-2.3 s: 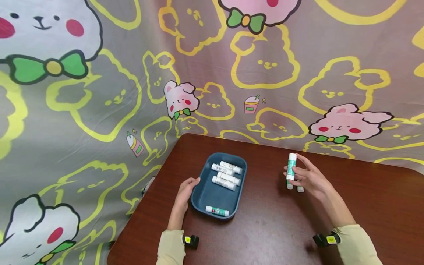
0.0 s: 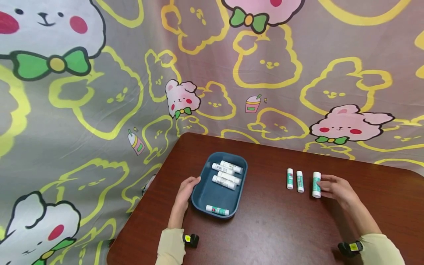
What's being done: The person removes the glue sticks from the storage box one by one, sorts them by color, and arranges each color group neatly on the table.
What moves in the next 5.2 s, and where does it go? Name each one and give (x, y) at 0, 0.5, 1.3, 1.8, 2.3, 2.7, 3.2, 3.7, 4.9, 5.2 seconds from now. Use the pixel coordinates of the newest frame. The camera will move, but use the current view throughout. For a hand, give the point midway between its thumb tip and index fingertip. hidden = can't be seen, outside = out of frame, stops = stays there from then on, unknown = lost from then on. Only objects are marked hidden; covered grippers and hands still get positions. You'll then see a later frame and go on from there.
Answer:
thick green glue stick: (317, 185) (317, 185) (313, 185) (307, 183) stops
right hand: (320, 180) (321, 181) (323, 176) (327, 163) (297, 163) (279, 165) (256, 169) (239, 179) (214, 200) (212, 203)

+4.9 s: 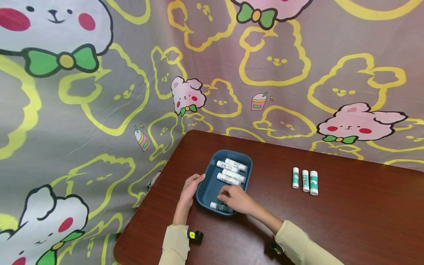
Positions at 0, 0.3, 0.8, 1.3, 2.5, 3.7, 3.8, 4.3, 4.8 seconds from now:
green glue stick with red mark: (221, 208) (221, 208) (217, 206) hidden (233, 194) (268, 181) (270, 180) (281, 178) (292, 179)
right hand: (218, 198) (217, 201) (213, 207) unknown

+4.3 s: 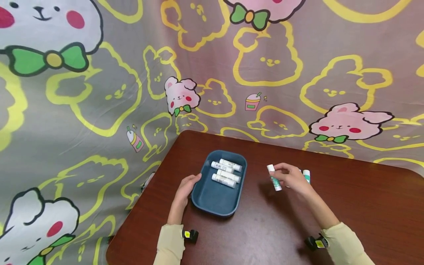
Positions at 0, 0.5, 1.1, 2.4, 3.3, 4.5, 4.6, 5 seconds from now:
green glue stick with red mark: (274, 177) (286, 178) (302, 178) (327, 187) (328, 187) (325, 188) stops
right hand: (271, 172) (282, 172) (300, 172) (329, 181) (332, 181) (330, 182) (333, 179) (324, 165)

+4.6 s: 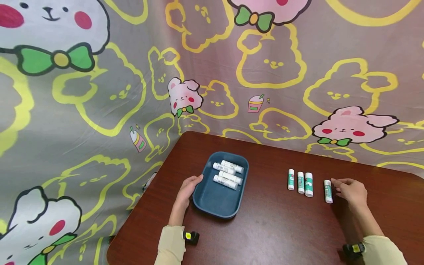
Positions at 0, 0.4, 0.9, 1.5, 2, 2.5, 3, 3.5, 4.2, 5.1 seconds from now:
white glue stick: (225, 183) (225, 183) (225, 183) (225, 183) (225, 183) (225, 183) (225, 183) (225, 183) (224, 182) (206, 193)
right hand: (335, 182) (327, 168) (298, 163) (272, 161) (259, 163) (247, 166) (238, 169) (233, 172) (225, 175) (210, 190)

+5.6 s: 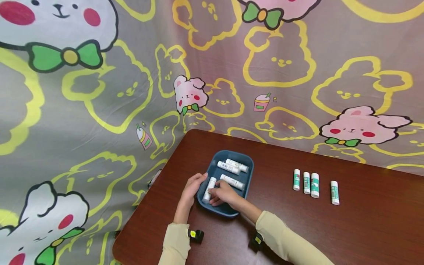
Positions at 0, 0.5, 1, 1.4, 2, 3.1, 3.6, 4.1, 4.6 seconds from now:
white glue stick: (209, 190) (209, 189) (209, 188) (215, 186) (233, 181) (263, 180) (273, 185) (281, 190) (282, 196)
right hand: (211, 189) (206, 190) (207, 187) (215, 182) (234, 174) (264, 173) (273, 179) (281, 184) (282, 191)

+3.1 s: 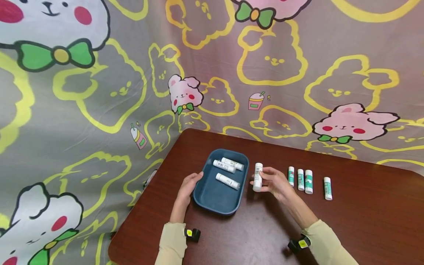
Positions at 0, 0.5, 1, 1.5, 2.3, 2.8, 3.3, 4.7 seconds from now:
white glue stick: (258, 177) (268, 183) (276, 188) (276, 194) stops
right hand: (259, 171) (268, 176) (276, 181) (277, 188) (281, 193) (280, 196) (281, 195) (265, 167)

